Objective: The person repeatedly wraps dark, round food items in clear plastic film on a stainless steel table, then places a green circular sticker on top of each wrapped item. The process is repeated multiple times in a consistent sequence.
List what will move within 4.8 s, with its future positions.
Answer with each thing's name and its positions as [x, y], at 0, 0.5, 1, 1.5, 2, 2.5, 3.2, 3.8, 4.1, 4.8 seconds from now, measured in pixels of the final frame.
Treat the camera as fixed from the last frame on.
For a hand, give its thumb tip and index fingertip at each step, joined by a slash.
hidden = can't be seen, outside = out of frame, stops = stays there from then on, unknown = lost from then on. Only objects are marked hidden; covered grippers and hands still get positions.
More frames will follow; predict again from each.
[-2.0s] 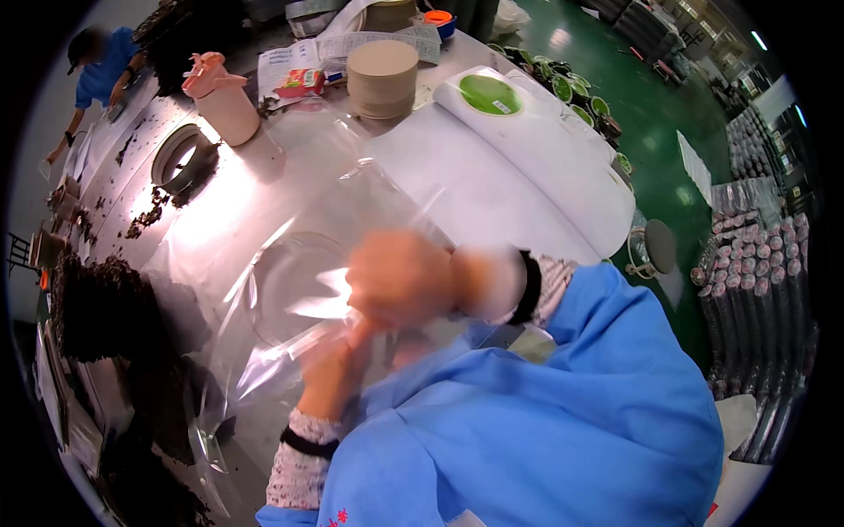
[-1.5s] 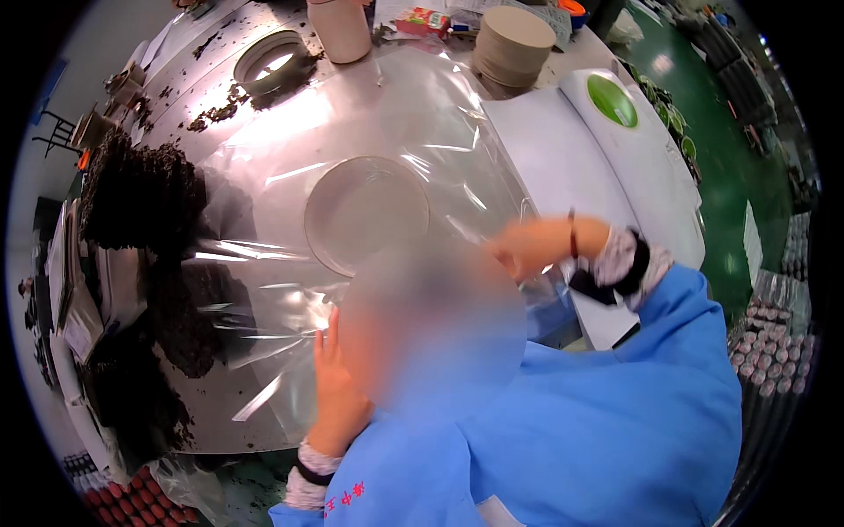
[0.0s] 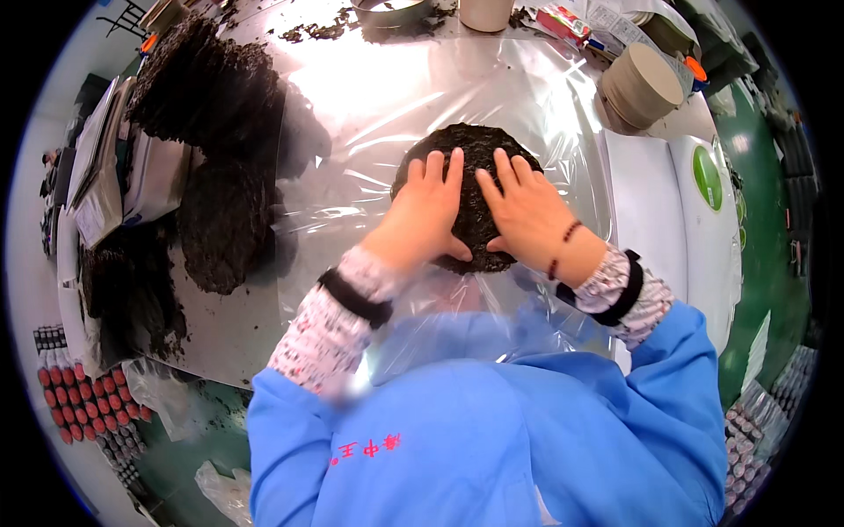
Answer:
clear round plastic mold: [456, 200] [479, 200] stops
clear plastic film sheet: [446, 204] [446, 204] [446, 204] [446, 204] [446, 204] [446, 204] [446, 204] [486, 233] [477, 219] [471, 195]
dark round seaweed cake: [222, 225] [222, 225] [221, 225] [312, 150] [485, 202] [474, 205] stops
left hand: [459, 248]/[456, 159] [469, 253]/[446, 185] [259, 249]/[227, 220] [263, 204]/[268, 179] [498, 224]/[486, 201] [516, 234]/[511, 182] [508, 240]/[508, 185] [500, 232]/[503, 184] [453, 172]/[464, 142] [473, 282]/[475, 230]
right hand: [495, 223]/[491, 173] [472, 233]/[458, 196] [472, 248]/[497, 241] [544, 131]/[519, 128] [495, 144]/[504, 138] [488, 147]/[493, 128] [554, 285]/[565, 248] [511, 279]/[507, 253] [482, 262]/[477, 236] [478, 255]/[481, 252]

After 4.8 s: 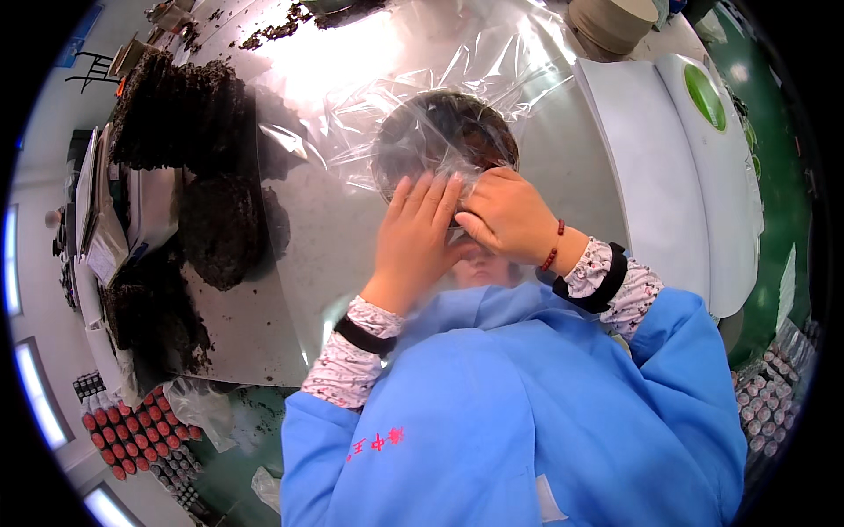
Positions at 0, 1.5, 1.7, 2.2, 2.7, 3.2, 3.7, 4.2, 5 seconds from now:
clear round plastic mold: [446, 158] [486, 231] [489, 229] [482, 227] [485, 225] [484, 224] [482, 225] [482, 224] [487, 233]
clear plastic film sheet: [427, 148] [439, 206] [457, 204] [484, 228] [488, 226] [488, 218] [486, 223] [485, 222] [492, 265]
dark round seaweed cake: [446, 158] [486, 231] [488, 229] [483, 227] [485, 225] [482, 224] [481, 227] [481, 224] [490, 250]
green round sticker: [704, 96] [704, 96] [704, 96] [704, 96] [704, 96] [704, 96] [709, 99] [696, 87] [485, 207]
left hand: [467, 241]/[457, 186] [409, 282]/[385, 202] [428, 276]/[411, 133] [474, 227]/[482, 215] [502, 243]/[510, 196] [507, 252]/[519, 206] [495, 256]/[515, 211] [502, 251]/[512, 209] [486, 252]/[487, 219]
right hand: [464, 212]/[468, 208] [507, 243]/[500, 207] [508, 244]/[503, 210] [519, 231]/[512, 181] [530, 210]/[516, 185] [534, 258]/[539, 246] [680, 110]/[693, 90] [688, 95]/[697, 97] [551, 234]/[541, 219]

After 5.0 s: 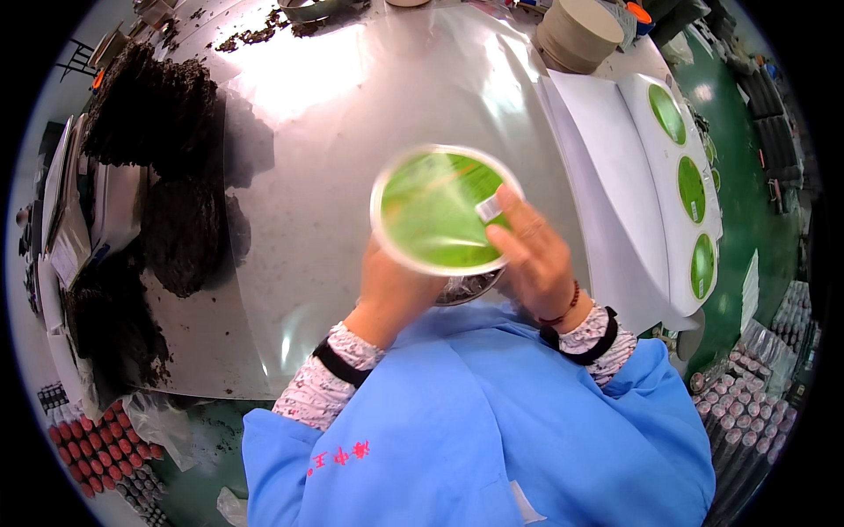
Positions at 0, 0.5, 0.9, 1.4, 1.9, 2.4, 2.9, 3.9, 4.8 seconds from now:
clear round plastic mold: [446, 240] [438, 231] [444, 230] [449, 249] [393, 240] [391, 234] [478, 314] [389, 155] [389, 155]
clear plastic film sheet: [451, 270] [438, 231] [444, 230] [460, 254] [727, 93] hidden hidden hidden hidden
dark round seaweed cake: [448, 257] [438, 231] [444, 230] [460, 254] [726, 93] hidden hidden hidden hidden
green round sticker: [446, 211] [445, 234] [446, 228] [463, 259] [740, 98] hidden hidden hidden hidden
clear plastic film sheet: hidden hidden hidden hidden [417, 209] [418, 230] [410, 232] [388, 189] [393, 180]
beige cardboard disc: [591, 20] [591, 20] [591, 20] [591, 20] [591, 20] [591, 20] [591, 20] [595, 20] [373, 144]
dark round seaweed cake: [182, 237] [182, 237] [182, 237] [182, 237] [182, 237] [182, 237] [182, 237] [182, 237] [262, 139]
left hand: [445, 259]/[446, 227] [445, 267]/[449, 232] [391, 235]/[369, 204] [371, 227]/[398, 218] [321, 233]/[324, 209] [410, 313]/[414, 295] [461, 395]/[475, 361] [338, 310]/[322, 277] [297, 204]/[295, 161]
right hand: [510, 238]/[500, 222] [459, 273]/[444, 221] [407, 281]/[384, 250] [487, 187]/[473, 144] [643, 192]/[632, 162] [515, 312]/[522, 297] [502, 217]/[503, 214] [593, 29]/[601, 19] [426, 143]/[419, 91]

